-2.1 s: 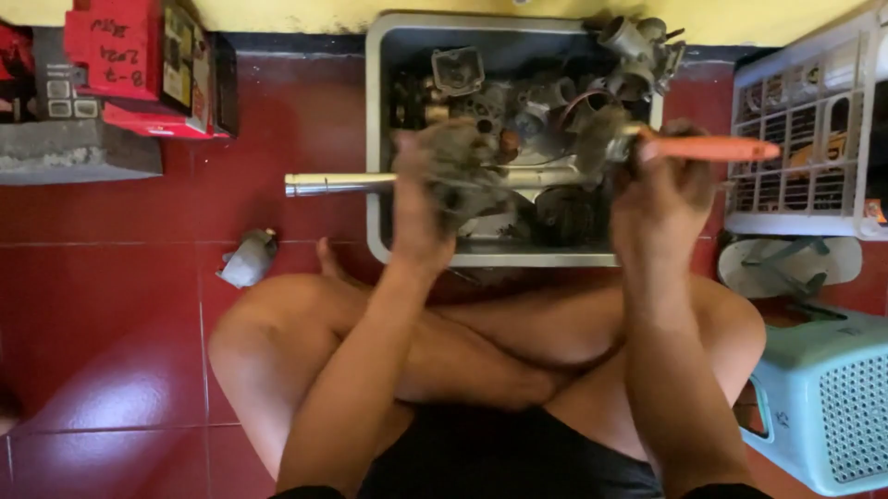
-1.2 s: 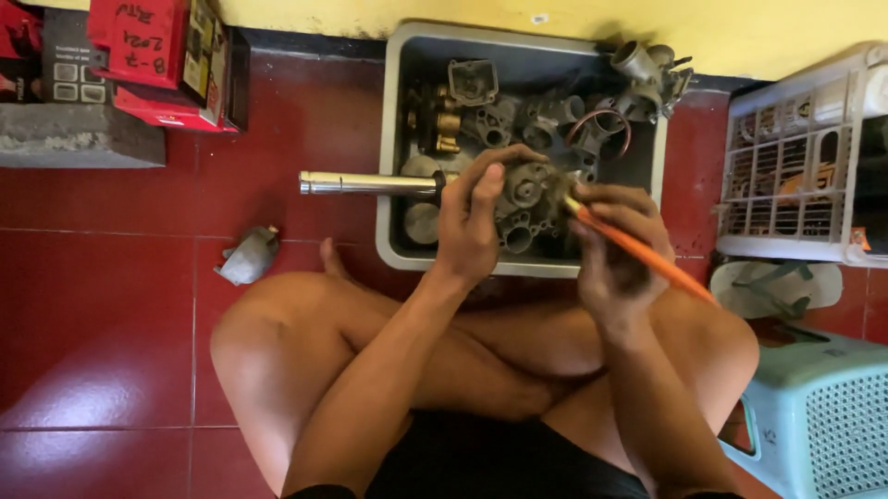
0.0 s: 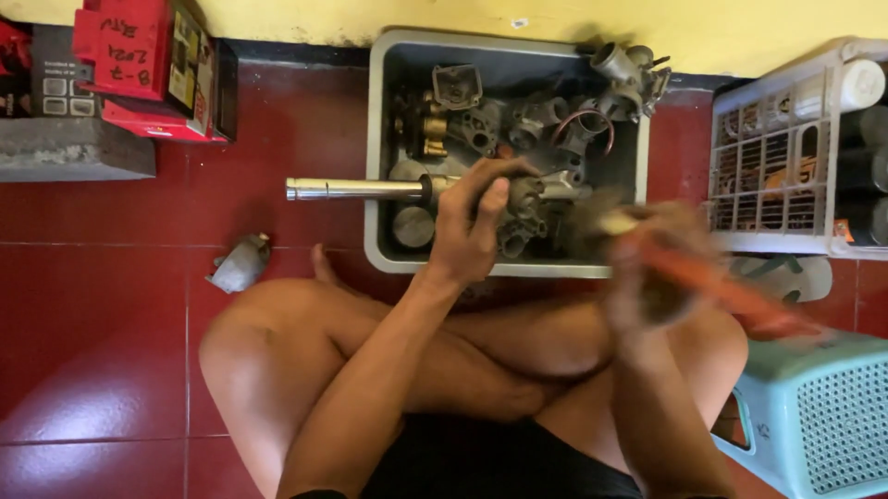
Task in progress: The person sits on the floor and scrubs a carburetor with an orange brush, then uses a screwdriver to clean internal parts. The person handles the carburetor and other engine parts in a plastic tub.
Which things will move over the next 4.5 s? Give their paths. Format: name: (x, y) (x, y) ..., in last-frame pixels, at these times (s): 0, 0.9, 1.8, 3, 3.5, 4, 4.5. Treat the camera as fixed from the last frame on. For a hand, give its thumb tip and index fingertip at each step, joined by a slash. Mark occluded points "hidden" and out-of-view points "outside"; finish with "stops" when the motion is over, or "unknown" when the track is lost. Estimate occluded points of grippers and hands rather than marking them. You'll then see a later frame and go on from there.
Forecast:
grey metal carburetor body: (519, 212) (519, 212) (515, 223) (526, 216) (519, 212) (524, 225) (526, 234)
orange-handled brush: (687, 270) (617, 233) (591, 213) (600, 232) (582, 243) (604, 243) (583, 213)
left hand: (496, 173)/(529, 161) (495, 178)/(529, 166) (482, 178)/(530, 174) (512, 202)/(536, 178) (509, 208)/(532, 176) (493, 189)/(536, 178) (508, 198)/(551, 195)
right hand: (619, 239)/(632, 240) (548, 212)/(561, 203) (576, 215)/(559, 210) (574, 198)/(576, 210) (551, 211)/(559, 216) (584, 241)/(587, 242) (560, 195)/(567, 201)

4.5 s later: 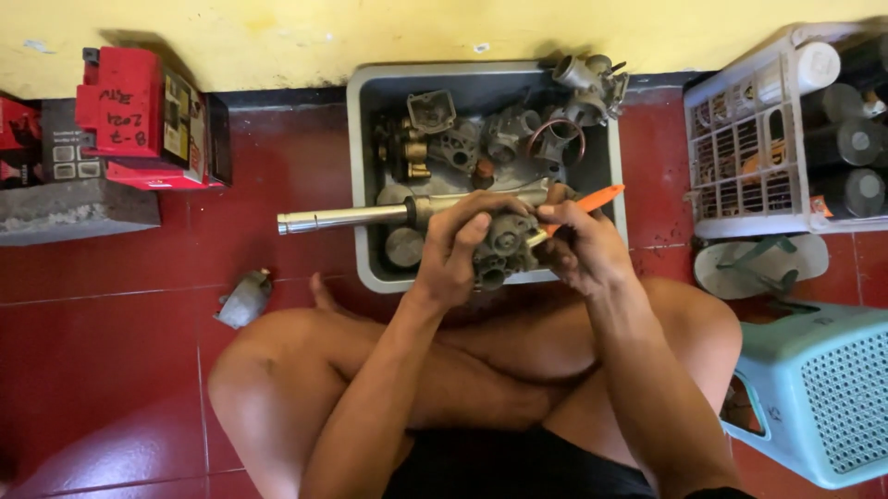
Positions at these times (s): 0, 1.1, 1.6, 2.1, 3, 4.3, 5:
grey metal carburetor body: (505, 244) (473, 221) (483, 217) (483, 193) (460, 193) (486, 202) (466, 202)
orange-handled brush: (566, 218) (659, 184) (540, 272) (636, 202) (642, 204) (560, 250) (620, 221)
left hand: (484, 211)/(526, 205) (432, 179)/(472, 168) (458, 190)/(482, 177) (455, 175)/(471, 143) (419, 158)/(449, 149) (467, 180)/(484, 156) (435, 166)/(466, 168)
right hand: (541, 203)/(550, 208) (619, 183)/(630, 163) (489, 250)/(490, 234) (564, 185)/(583, 174) (570, 186)/(588, 176) (504, 230)/(508, 215) (557, 205)/(580, 199)

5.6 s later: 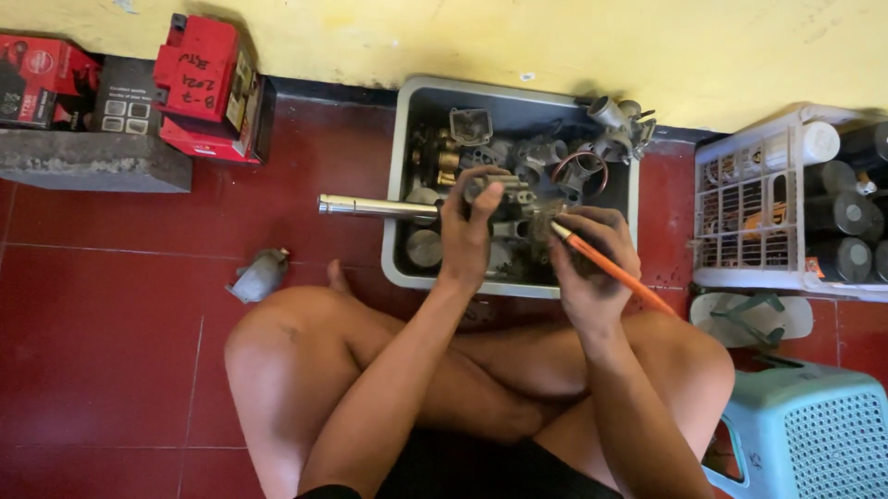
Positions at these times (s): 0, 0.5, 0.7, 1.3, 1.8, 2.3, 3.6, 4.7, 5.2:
grey metal carburetor body: (502, 205) (489, 207) (494, 211) (509, 219) (515, 221) (535, 239) (528, 232) (505, 219) (500, 211)
orange-handled brush: (599, 258) (548, 278) (611, 253) (601, 229) (624, 233) (625, 240) (571, 255) (559, 245) (602, 199)
left hand: (498, 180)/(503, 166) (486, 179)/(480, 168) (499, 185)/(490, 171) (530, 214)/(510, 187) (533, 208)/(521, 192) (546, 219)/(549, 216) (520, 197)/(534, 198) (495, 185)/(494, 176) (475, 181)/(470, 173)
right hand: (544, 233)/(560, 218) (529, 248)/(522, 227) (556, 247)/(554, 230) (534, 251)/(542, 239) (552, 223)/(569, 211) (559, 235)/(568, 221) (529, 251)/(532, 240) (524, 238)/(539, 223) (581, 182)/(582, 182)

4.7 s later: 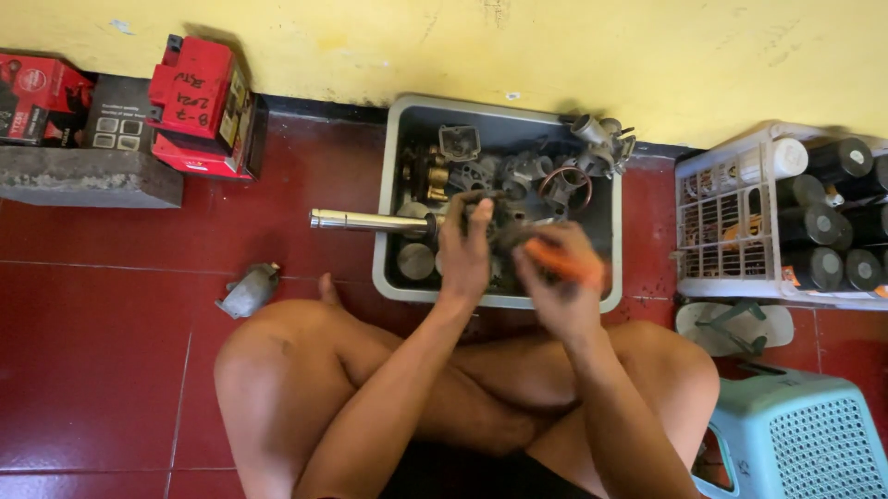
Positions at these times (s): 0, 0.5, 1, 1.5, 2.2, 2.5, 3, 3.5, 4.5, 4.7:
grey metal carburetor body: (497, 230) (492, 223) (474, 214) (481, 230) (470, 230) (478, 224) (515, 227) (511, 244) (507, 243) (519, 258)
orange-handled brush: (549, 255) (590, 211) (570, 203) (572, 234) (551, 254) (611, 215) (593, 251) (585, 254) (647, 244) (599, 247)
left hand: (487, 197)/(485, 189) (467, 193)/(462, 186) (440, 181)/(468, 176) (436, 189)/(468, 184) (417, 195)/(465, 185) (427, 200)/(460, 187) (510, 205)/(507, 172) (501, 212)/(516, 213) (492, 212)/(512, 214) (521, 233)/(529, 225)
right hand: (515, 249)/(530, 234) (570, 194)/(570, 194) (557, 187)/(552, 193) (519, 227)/(524, 219) (492, 258)/(515, 259) (554, 206)/(575, 204) (536, 232)/(553, 217) (524, 246)/(533, 227) (575, 219)/(598, 204) (523, 261)/(543, 253)

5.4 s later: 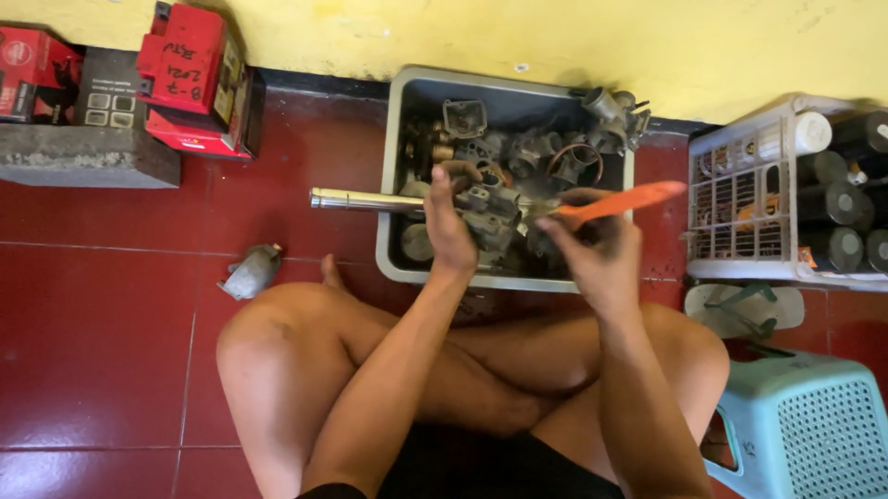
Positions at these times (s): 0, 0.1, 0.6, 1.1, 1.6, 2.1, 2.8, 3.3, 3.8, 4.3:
grey metal carburetor body: (486, 219) (484, 215) (495, 221) (549, 259) (545, 269) (534, 255) (523, 226) (543, 258) (548, 247) (519, 196)
orange-handled brush: (597, 209) (627, 216) (590, 239) (609, 237) (595, 214) (600, 251) (646, 218) (588, 204) (628, 223) (686, 178)
left hand: (430, 170)/(478, 173) (430, 167)/(477, 170) (443, 166)/(490, 179) (545, 206)/(562, 220) (567, 225)/(568, 235) (527, 191)/(554, 205) (483, 178)/(490, 169) (541, 208)/(559, 209) (537, 205)/(556, 209) (475, 151)/(516, 154)
right hand: (540, 222)/(565, 200) (577, 210)/(595, 195) (564, 229)/(578, 223) (569, 232)/(575, 256) (569, 207)/(571, 230) (603, 223)/(587, 239) (673, 198)/(667, 215) (566, 188)/(561, 223) (654, 179)/(631, 203) (694, 169)/(685, 178)

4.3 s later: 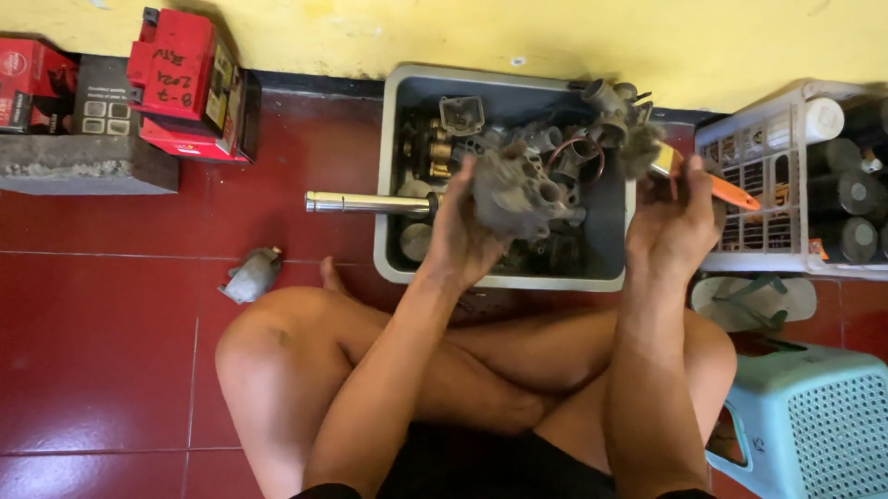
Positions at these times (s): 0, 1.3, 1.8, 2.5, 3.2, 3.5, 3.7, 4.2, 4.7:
grey metal carburetor body: (516, 194) (501, 180) (500, 188) (490, 170) (502, 192) (503, 196) (495, 198) (481, 193) (496, 196)
orange-handled brush: (688, 171) (604, 194) (567, 225) (613, 210) (596, 207) (591, 212) (579, 221) (546, 203) (558, 200)
left hand: (469, 150)/(512, 151) (467, 151)/(492, 148) (503, 149)/(479, 144) (449, 153)/(471, 157) (487, 174)/(493, 210) (495, 179)/(491, 218) (485, 173)/(481, 223) (460, 179)/(475, 214) (493, 174)/(491, 213)
right hand: (696, 161)/(686, 170) (555, 181)/(593, 169) (516, 206)/(532, 218) (553, 186)/(572, 180) (525, 218)/(538, 203) (535, 232)/(543, 211) (522, 231)/(530, 216) (519, 240)/(517, 234) (518, 239)/(528, 223)

